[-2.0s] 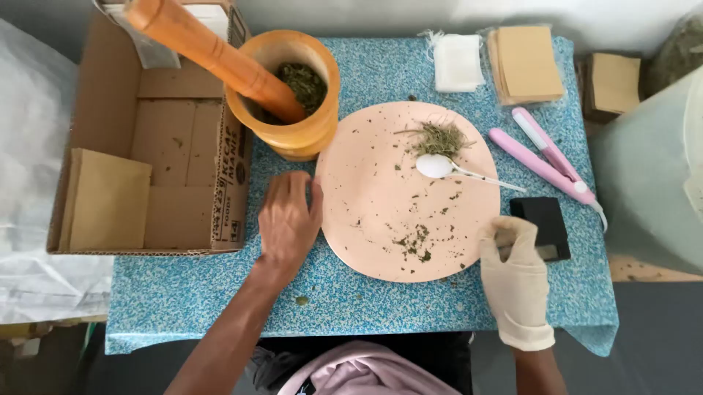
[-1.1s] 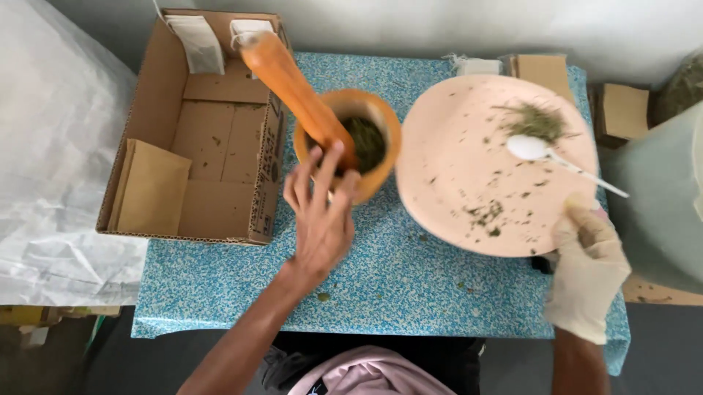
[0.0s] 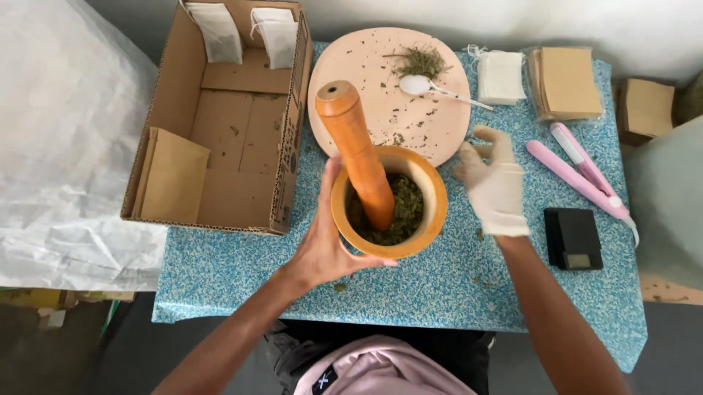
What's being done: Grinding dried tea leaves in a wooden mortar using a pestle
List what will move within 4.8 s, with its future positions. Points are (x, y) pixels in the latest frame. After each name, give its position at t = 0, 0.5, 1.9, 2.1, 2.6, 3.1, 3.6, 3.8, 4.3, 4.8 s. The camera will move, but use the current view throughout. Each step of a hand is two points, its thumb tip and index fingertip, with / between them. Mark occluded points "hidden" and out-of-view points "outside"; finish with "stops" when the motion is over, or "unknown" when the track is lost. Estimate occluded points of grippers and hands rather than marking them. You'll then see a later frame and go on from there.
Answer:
wooden mortar: (389, 203) (437, 200) (447, 204) (442, 203) (443, 206) (442, 205) (448, 201) stops
wooden pestle: (357, 154) (413, 153) (515, 142) (510, 161) (477, 163) (498, 153) (523, 164) (526, 157) (513, 156) (530, 161)
left hand: (402, 263)/(329, 153) (447, 264)/(392, 157) (462, 124)/(466, 152) (458, 122)/(458, 161) (451, 124)/(454, 156) (453, 124)/(450, 157) (463, 121)/(476, 151) (463, 122)/(482, 139) (467, 126)/(453, 163) (463, 121)/(489, 148)
right hand: (465, 143)/(476, 133) (483, 176)/(479, 161) (515, 90)/(504, 108) (484, 125)/(485, 137) (477, 113)/(479, 134) (491, 99)/(484, 121) (539, 121)/(530, 133) (556, 111)/(529, 126) (548, 113)/(519, 125) (598, 91)/(565, 108)

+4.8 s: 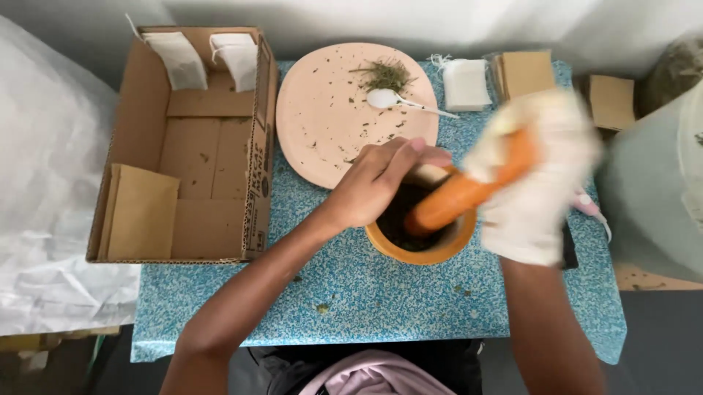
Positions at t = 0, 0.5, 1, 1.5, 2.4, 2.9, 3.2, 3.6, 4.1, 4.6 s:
wooden mortar: (420, 215) (420, 214) (418, 215) (419, 217) (416, 218) (441, 215) (453, 222) (456, 207) (456, 208) (444, 204)
wooden pestle: (483, 178) (475, 177) (462, 182) (456, 187) (459, 184) (470, 165) (494, 204) (483, 188) (489, 174) (491, 189)
left hand: (419, 139)/(450, 162) (421, 141)/(450, 161) (419, 141)/(447, 154) (421, 144)/(429, 170) (416, 150)/(428, 175) (453, 283)/(441, 149) (450, 300)/(462, 164) (462, 259)/(455, 149) (453, 278)/(458, 152) (417, 267)/(447, 151)
right hand: (539, 108)/(510, 126) (495, 102)/(482, 125) (477, 126)/(464, 143) (464, 134)/(454, 167) (442, 145)/(436, 170) (482, 108)/(468, 135) (495, 166)/(486, 184) (484, 151)/(472, 163) (503, 122)/(490, 144) (522, 133)/(501, 151)

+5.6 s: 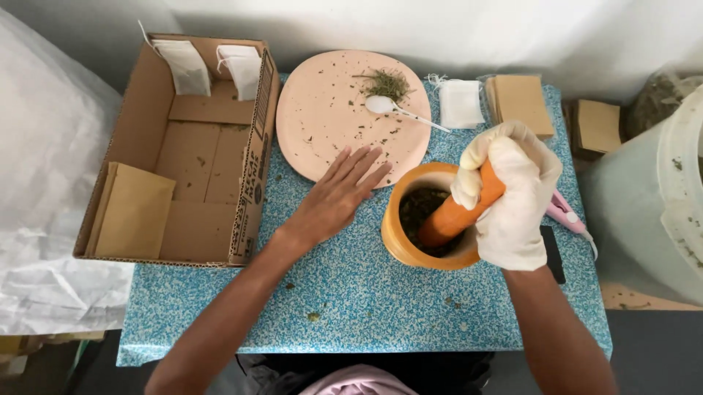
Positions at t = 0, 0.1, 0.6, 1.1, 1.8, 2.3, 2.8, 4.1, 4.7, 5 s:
wooden mortar: (435, 216) (435, 216) (435, 216) (444, 223) (444, 222) (450, 222) (451, 220) (438, 217) (430, 213) (429, 218)
wooden pestle: (472, 197) (469, 195) (483, 193) (486, 187) (481, 197) (486, 180) (504, 192) (499, 186) (479, 196) (465, 171)
left hand: (366, 189)/(390, 165) (350, 191)/(391, 170) (386, 179)/(396, 148) (444, 287)/(463, 155) (441, 288)/(456, 153) (446, 288)/(457, 157) (446, 288)/(455, 158) (432, 285)/(450, 150) (427, 282)/(437, 150) (427, 284)/(433, 161)
right hand: (490, 144)/(485, 162) (483, 147)/(475, 163) (486, 147)/(479, 163) (499, 135)/(481, 150) (481, 162)/(471, 174) (489, 148)/(483, 156) (502, 154)/(486, 170) (499, 144)/(493, 157) (483, 155)/(471, 176) (454, 132)/(444, 144)

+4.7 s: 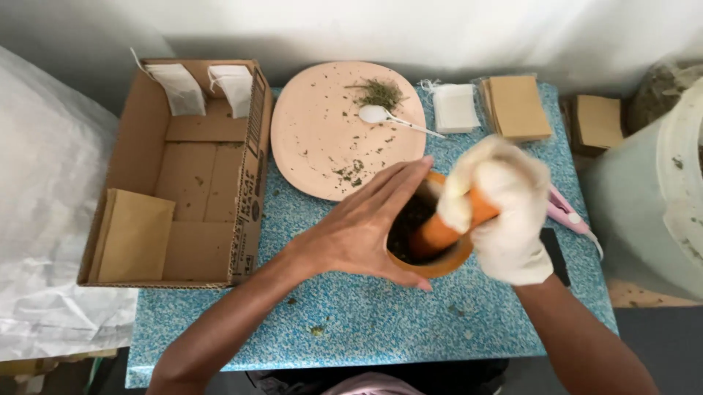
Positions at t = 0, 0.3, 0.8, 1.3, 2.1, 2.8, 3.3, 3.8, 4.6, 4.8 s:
wooden pestle: (467, 211) (450, 189) (469, 196) (466, 229) (470, 207) (454, 214) (450, 206) (452, 188) (474, 201) (470, 188)
right hand: (468, 170)/(458, 191) (435, 151)/(428, 161) (464, 158)/(456, 174) (443, 208)/(445, 227) (468, 168)/(462, 182) (430, 192)/(436, 218) (469, 151)/(451, 192) (474, 132)/(462, 157) (456, 170)/(453, 186) (495, 135)/(468, 161)

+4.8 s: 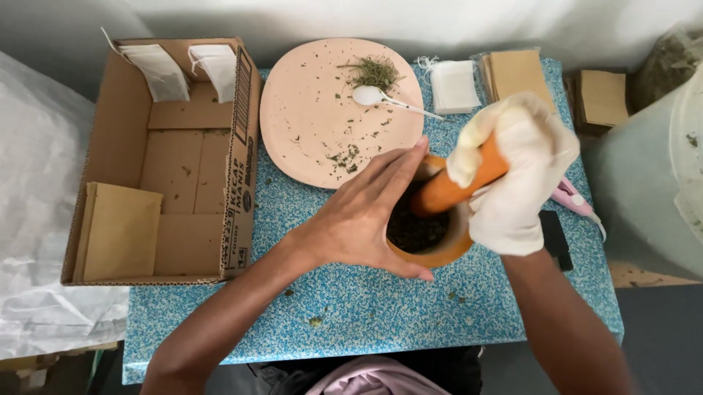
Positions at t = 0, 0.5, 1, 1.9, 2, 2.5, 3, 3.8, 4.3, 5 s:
wooden pestle: (475, 170) (458, 183) (454, 167) (458, 189) (462, 188) (441, 176) (499, 183) (444, 185) (469, 198) (463, 180)
right hand: (503, 110)/(472, 141) (451, 155)/(439, 163) (481, 112)/(461, 133) (477, 144)/(459, 177) (451, 171)/(454, 193) (457, 125)/(442, 150) (485, 172)/(472, 188) (464, 112)/(431, 154) (432, 176)/(430, 199) (479, 141)/(457, 152)

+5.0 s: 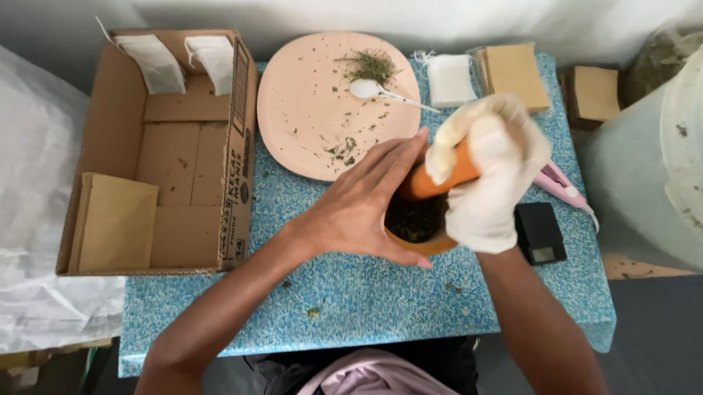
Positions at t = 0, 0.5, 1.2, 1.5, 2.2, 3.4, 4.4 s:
wooden pestle: (459, 165) (478, 172) (465, 167) (443, 179) (439, 180) (453, 180) (487, 172)
right hand: (475, 124)/(454, 138) (458, 124)/(454, 152) (464, 120)/(453, 149) (418, 146)/(433, 170) (453, 131)/(437, 165) (457, 136)/(447, 158) (505, 115)/(491, 149)

